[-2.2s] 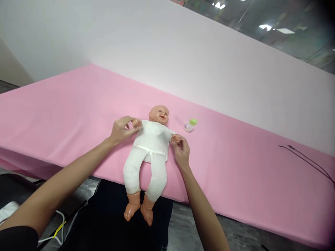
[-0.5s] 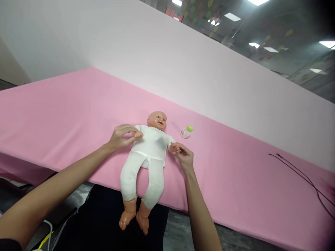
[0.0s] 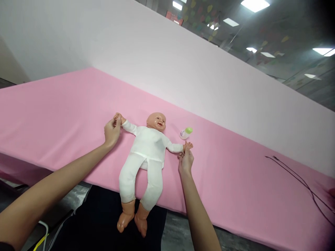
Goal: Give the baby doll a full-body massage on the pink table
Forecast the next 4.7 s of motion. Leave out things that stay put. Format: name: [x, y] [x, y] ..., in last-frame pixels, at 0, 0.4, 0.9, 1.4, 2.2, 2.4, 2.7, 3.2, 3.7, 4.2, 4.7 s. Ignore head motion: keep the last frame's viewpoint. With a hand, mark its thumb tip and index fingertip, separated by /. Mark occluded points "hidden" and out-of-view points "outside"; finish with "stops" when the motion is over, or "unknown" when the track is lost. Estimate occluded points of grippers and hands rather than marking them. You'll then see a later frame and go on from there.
left hand: [123, 119]/[124, 123] [141, 142]/[141, 140] [128, 121]/[127, 123] [138, 134]/[137, 132] [139, 134]/[138, 132] [128, 120]/[128, 124] [140, 135]/[139, 134] [129, 121]/[129, 126] [141, 138]/[140, 136] [136, 130]/[133, 131] [127, 121]/[127, 125]
right hand: [186, 144]/[183, 145] [164, 157]/[164, 150] [187, 144]/[185, 141] [170, 150]/[171, 145] [169, 150]/[169, 145] [187, 144]/[184, 141] [168, 153]/[170, 148] [188, 144]/[185, 141] [163, 155]/[166, 149] [177, 149]/[177, 144] [186, 144]/[183, 143]

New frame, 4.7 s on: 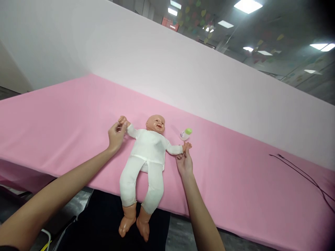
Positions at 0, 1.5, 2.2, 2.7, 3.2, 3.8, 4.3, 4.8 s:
left hand: [126, 124]/[126, 128] [130, 128]/[129, 124] [114, 124]/[113, 123] [134, 155]/[133, 149] [129, 210]/[125, 178] [115, 210]/[109, 179] [116, 208]/[117, 183] [158, 152]/[156, 145]
right hand: [186, 145]/[182, 144] [182, 146]/[180, 146] [187, 149]/[190, 146] [188, 151]/[188, 147] unknown

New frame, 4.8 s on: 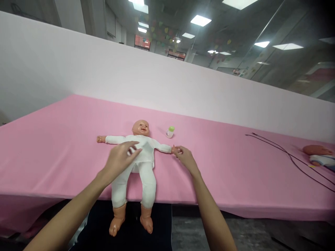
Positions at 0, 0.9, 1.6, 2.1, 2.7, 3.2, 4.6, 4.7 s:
left hand: [142, 149]/[140, 145] [157, 122]/[171, 127] [117, 135]/[111, 136] [114, 140]/[114, 136] [128, 123]/[125, 126] unknown
right hand: [173, 150]/[173, 148] [162, 131]/[160, 123] [173, 146]/[176, 151] [160, 156]/[159, 154] [158, 128]/[157, 132] [159, 147]/[158, 144] [158, 146]/[157, 145] [156, 131]/[157, 136]

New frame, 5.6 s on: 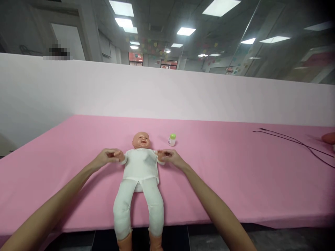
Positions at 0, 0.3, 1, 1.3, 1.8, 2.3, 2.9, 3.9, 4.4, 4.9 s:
left hand: [121, 159]/[122, 159] [132, 139]/[127, 145] [121, 162]/[122, 162] [132, 140]/[127, 145] [116, 180]/[121, 176] [129, 140]/[125, 145] [119, 175]/[123, 169] [109, 152]/[108, 145] [162, 132]/[169, 137] [169, 139]/[178, 151]
right hand: [160, 158]/[159, 157] [154, 140]/[155, 145] [161, 157]/[160, 156] [155, 141]/[155, 145] [163, 179]/[158, 171] [156, 141]/[156, 146] [160, 172]/[158, 166] [177, 151]/[177, 149] [174, 142]/[171, 133] [159, 143]/[161, 133]

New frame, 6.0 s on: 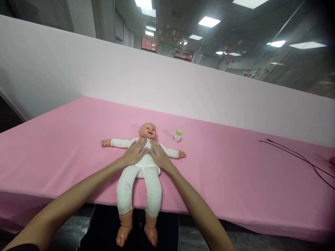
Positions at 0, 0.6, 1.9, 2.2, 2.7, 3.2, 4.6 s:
left hand: [149, 148]/[149, 141] [151, 156]/[148, 144] [113, 206]/[120, 200] [124, 234]/[132, 225] [128, 164]/[129, 162] [116, 201]/[119, 192] [107, 228]/[111, 216]
right hand: [148, 149]/[149, 140] [142, 155]/[144, 143] [181, 151]/[183, 153] [177, 153]/[179, 156] [161, 138]/[163, 144] [175, 133]/[177, 139] [177, 137]/[179, 144]

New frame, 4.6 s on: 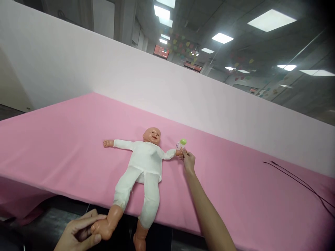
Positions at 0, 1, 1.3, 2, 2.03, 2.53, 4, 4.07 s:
left hand: [101, 233]/[107, 220] [105, 242]/[110, 224] [130, 160]/[130, 159] [107, 238]/[111, 225] [110, 231]/[114, 219] [139, 169]/[139, 163] [109, 235]/[113, 224] [112, 224]/[116, 213]
right hand: [182, 147]/[182, 153] [183, 148]/[184, 155] [161, 149]/[164, 152] [182, 148]/[183, 154] [182, 147]/[183, 153] [161, 149]/[163, 153] [181, 148]/[185, 157] [181, 146]/[183, 154]

